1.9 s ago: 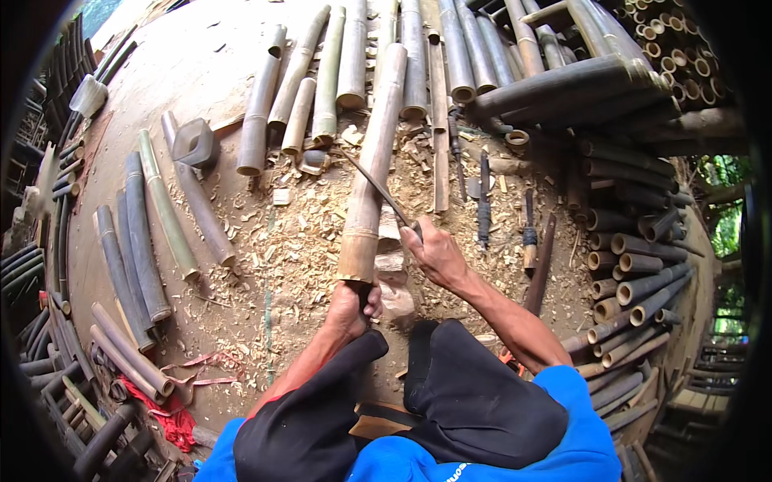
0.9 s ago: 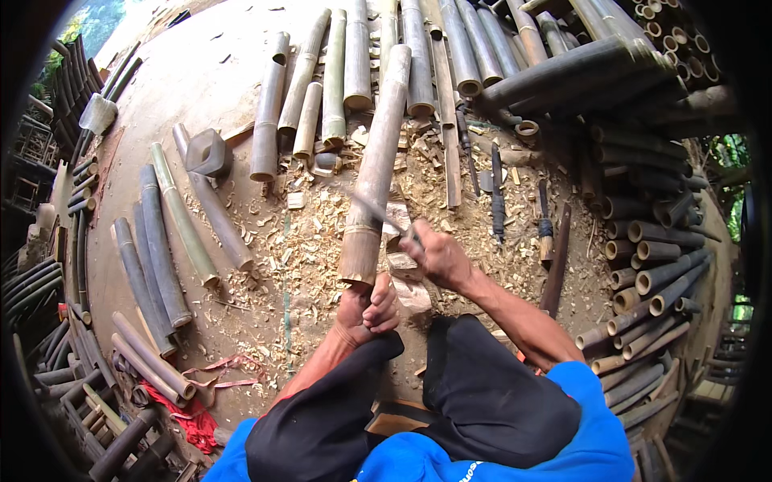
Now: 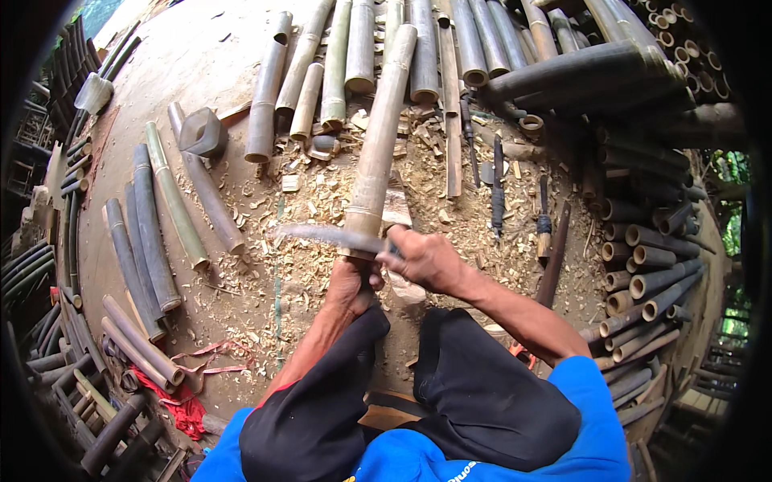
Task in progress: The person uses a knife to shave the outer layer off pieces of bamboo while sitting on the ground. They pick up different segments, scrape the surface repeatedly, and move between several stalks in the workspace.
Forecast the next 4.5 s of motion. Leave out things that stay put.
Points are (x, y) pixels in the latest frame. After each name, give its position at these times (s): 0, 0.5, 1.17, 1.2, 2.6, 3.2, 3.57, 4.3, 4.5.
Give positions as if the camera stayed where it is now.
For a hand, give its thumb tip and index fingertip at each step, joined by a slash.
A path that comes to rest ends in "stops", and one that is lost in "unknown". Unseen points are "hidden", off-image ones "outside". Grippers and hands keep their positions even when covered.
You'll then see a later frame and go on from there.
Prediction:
light brown bamboo pole: (381, 139) (379, 143) (381, 146) (379, 146) (369, 147) (200, 210) (176, 220) (198, 211) (198, 211)
curved knife with wrapped handle: (350, 240) (351, 246) (395, 198) (383, 216) (466, 234) (469, 234) (451, 231) (467, 220) (467, 220)
left hand: (364, 246)/(372, 249) (359, 256)/(370, 258) (346, 248)/(346, 255) (345, 249)/(345, 256) (329, 235)/(305, 214) (256, 265)/(231, 260) (215, 241)/(201, 246) (203, 427)/(216, 423) outside
right hand: (389, 242)/(406, 235) (389, 251)/(407, 244) (397, 229)/(414, 233) (391, 241)/(409, 242) (471, 265)/(489, 252) (477, 262)/(495, 250) (470, 267)/(486, 248) (564, 336)/(551, 355) (531, 465)/(540, 457)

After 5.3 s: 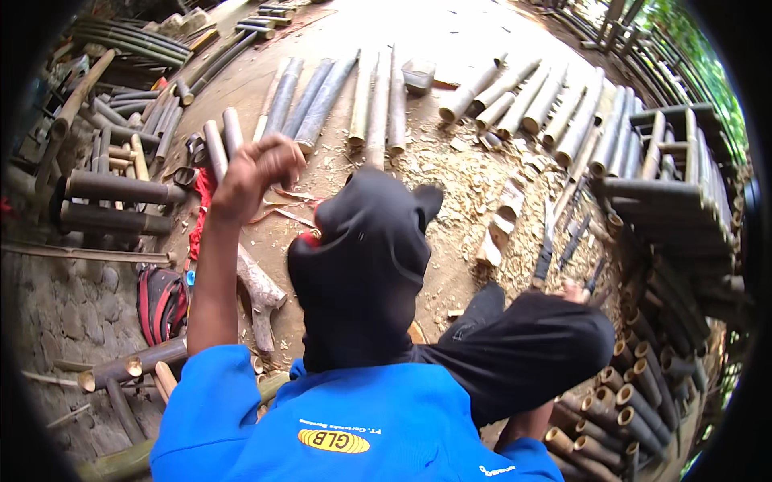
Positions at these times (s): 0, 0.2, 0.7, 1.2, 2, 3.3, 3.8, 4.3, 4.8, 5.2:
notched wooden block: (502, 223) (495, 222) (467, 182) (468, 190) (488, 178) (496, 177) (494, 174) (491, 169) stops
dark split bamboo piece: (306, 99) (306, 99) (306, 99) (298, 114) (457, 175) (475, 235) (474, 239) (479, 231) stops
left hand: (292, 165)/(298, 170) (257, 139)/(260, 141) (285, 141)/(279, 137) (282, 135)/(279, 138) (464, 202)/(459, 198) (460, 178)/(468, 150) (462, 173)/(465, 148) (486, 248)/(478, 238) (454, 220)/(454, 219) (384, 153)/(386, 154)
right hand: (566, 280)/(560, 284) (495, 239)/(514, 243) (503, 219)/(506, 187) (497, 222)/(499, 190) (507, 211)/(508, 187) (467, 225)/(490, 228) (529, 234)/(526, 239) (511, 305)/(506, 313) (572, 408)/(572, 414) (523, 398)/(523, 434)

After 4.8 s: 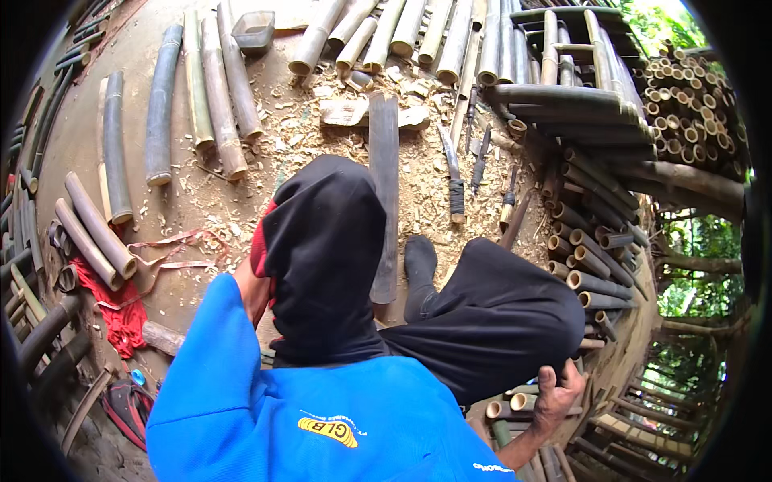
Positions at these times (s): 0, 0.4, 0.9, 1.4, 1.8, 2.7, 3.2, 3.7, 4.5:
light brown bamboo pole: (221, 99) (221, 99) (221, 99) (221, 99) (221, 99) (221, 99) (221, 99) (211, 101) (472, 40)
dark split bamboo piece: (385, 196) (385, 196) (385, 196) (380, 154) stops
straight knife with black handle: (480, 159) (480, 159) (480, 159) (480, 159) (476, 166) (410, 125) stops
grey bamboo tube with side hole: (315, 34) (315, 34) (315, 34) (315, 34) (315, 34) (315, 34) (315, 34) (315, 34) (332, 9)
left hand: (348, 185)/(347, 181) (243, 140)/(245, 139) (224, 47)/(232, 47) (392, 101)/(381, 95) (388, 108)/(382, 107) (371, 134)/(364, 113) (282, 124)/(271, 105) (218, 107)/(198, 110) (333, 56)/(294, 42)
right hand: (553, 369)/(550, 361) (509, 383)/(520, 407) (651, 230)/(633, 235) (484, 153)/(495, 155) (472, 174)/(485, 178) (407, 152)/(415, 141) (463, 83)/(443, 75) (431, 175)/(433, 171) (445, 68)/(454, 64)

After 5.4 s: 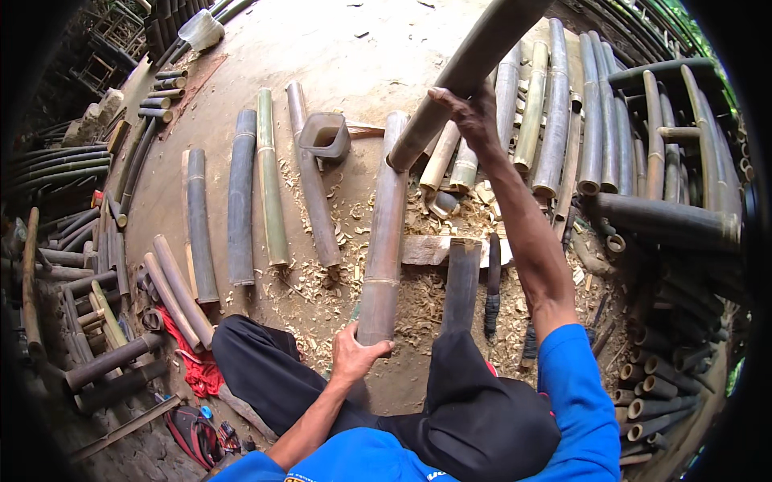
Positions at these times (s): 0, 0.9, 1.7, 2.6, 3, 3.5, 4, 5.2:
light brown bamboo pole: (464, 75) (547, 178) (467, 206) (404, 229) (392, 238) (577, 274) (557, 302) (287, 250)
straight knife with black handle: (492, 287) (492, 287) (492, 287) (493, 278) (495, 276) (519, 264) (500, 240) (555, 288)
grey bamboo tube with side hole: (386, 229) (385, 125) (399, 147) stops
left hand: (388, 344)/(369, 329) (388, 194)/(366, 190) (447, 251)/(443, 222) (392, 223)/(407, 207) (404, 225)/(400, 208) (605, 286)/(603, 235) (602, 310)/(603, 279) (303, 247)/(269, 235)
right hand: (431, 92)/(454, 68) (530, 197)/(533, 189) (557, 263)/(567, 256) (490, 311)/(505, 306) (491, 307)/(504, 300) (506, 309)/(502, 307) (510, 296)/(506, 295) (561, 288)/(552, 299)

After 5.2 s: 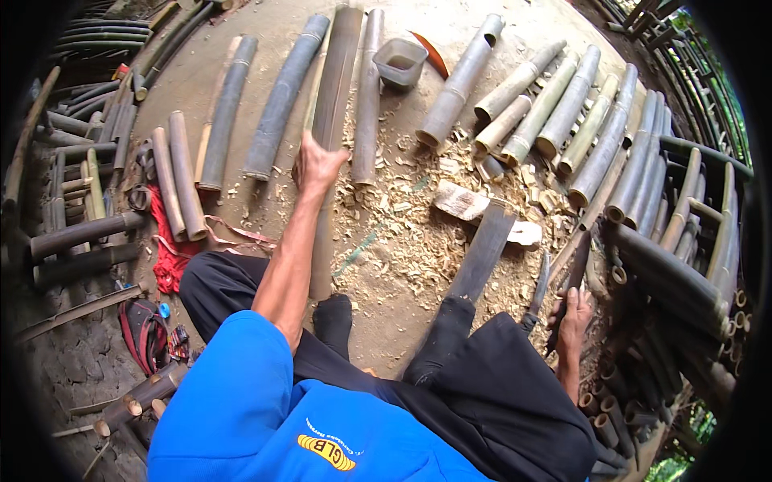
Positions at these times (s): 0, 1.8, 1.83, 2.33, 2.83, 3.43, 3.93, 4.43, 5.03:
light brown bamboo pole: (326, 151) (322, 188) stops
straight knife with black handle: (575, 280) (359, 53) (359, 55) (382, 72) (393, 94) (486, 177) (485, 180) (488, 188) (443, 156)
frayed bamboo club: hidden (451, 407) (451, 408) (534, 307) (555, 299) (590, 275) (597, 249) (602, 252) (527, 286)
left hand: (343, 154)/(310, 131) (372, 44)/(380, 44) (371, 45)/(379, 45) (392, 59)/(395, 60) (402, 84)/(414, 88) (466, 174)/(452, 170) (473, 179)/(446, 172) (475, 188)/(446, 175) (449, 195)/(437, 189)
right hand: (572, 287)/(559, 295) (420, 424)/(440, 430) (420, 425)/(440, 431) (510, 328)/(535, 320) (553, 308)/(545, 296) (573, 291)/(597, 269) (582, 285)/(592, 257) (592, 286)/(610, 257) (497, 297)/(535, 286)

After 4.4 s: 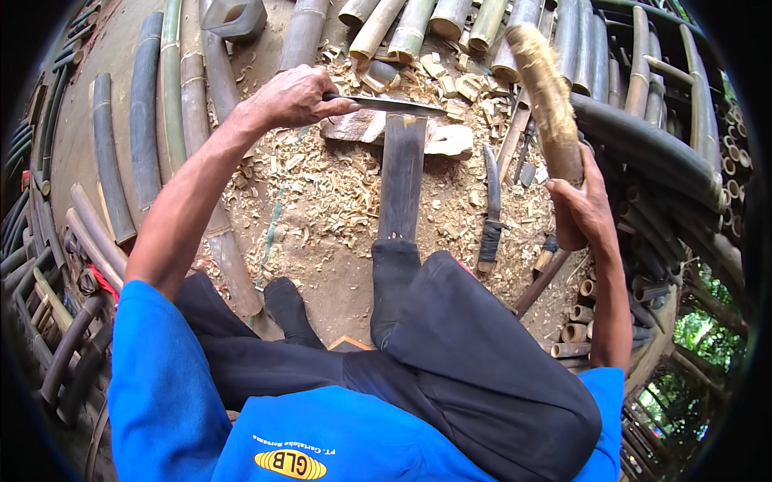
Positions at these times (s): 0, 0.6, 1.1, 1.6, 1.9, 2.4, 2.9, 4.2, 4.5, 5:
straight knife with black handle: (372, 104) (322, 85) (349, 85) (374, 77) (384, 108) (377, 108) (378, 109) (375, 111) (378, 111) (384, 110)
frayed bamboo club: (556, 135) (473, 197) (475, 195) (468, 205) (471, 218) (516, 209) (521, 186) (460, 132) hidden hidden
left hand: (357, 110)/(320, 109) (344, 125)/(330, 124) (347, 128)/(343, 123) (349, 96)/(336, 100) (361, 110)/(322, 107) (356, 111)/(321, 111) (356, 113)/(321, 110) (363, 119)/(330, 111) (357, 119)/(322, 110) (360, 118)/(330, 107)
right hand: (554, 181)/(569, 138) (441, 220)/(485, 191) (405, 193)/(440, 175) (438, 218)/(482, 205) (447, 242)/(467, 230) (508, 258)/(506, 223) (513, 252)/(514, 200) (472, 187)/(487, 151) unknown

